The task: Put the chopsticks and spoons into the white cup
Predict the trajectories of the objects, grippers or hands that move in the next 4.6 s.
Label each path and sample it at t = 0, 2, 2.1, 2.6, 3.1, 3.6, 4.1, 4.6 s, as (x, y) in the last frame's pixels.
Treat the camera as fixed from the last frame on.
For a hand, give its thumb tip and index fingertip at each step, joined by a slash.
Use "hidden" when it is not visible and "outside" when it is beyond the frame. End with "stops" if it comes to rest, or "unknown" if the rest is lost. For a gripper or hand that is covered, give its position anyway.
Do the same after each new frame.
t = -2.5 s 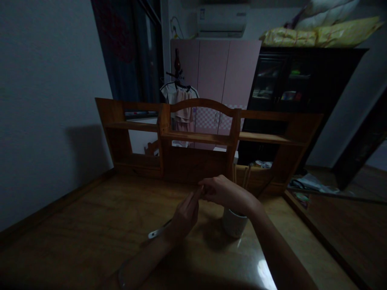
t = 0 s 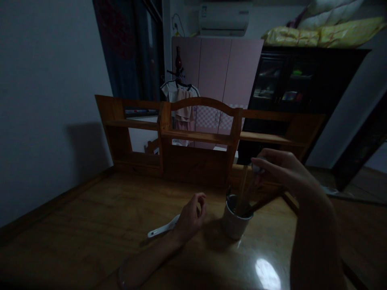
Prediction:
metal spoon: (248, 187) (250, 201) (248, 203) (241, 207) hidden hidden hidden hidden
left hand: (205, 205)/(205, 198) (243, 238)/(232, 205) stops
right hand: (252, 160)/(258, 167) (247, 179)/(252, 184) (244, 184)/(247, 187) (236, 190)/(241, 195) (233, 200)/(241, 205) (236, 204)/(246, 207) (240, 196)/(239, 196) (233, 201)/(229, 203)

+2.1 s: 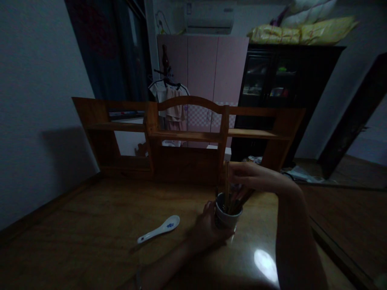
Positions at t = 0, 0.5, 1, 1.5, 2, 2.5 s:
right hand: (229, 181)/(233, 184) (223, 187)/(228, 191) (220, 198)/(229, 201) (223, 201)/(233, 203) (226, 193)/(226, 193) (220, 198)/(217, 200)

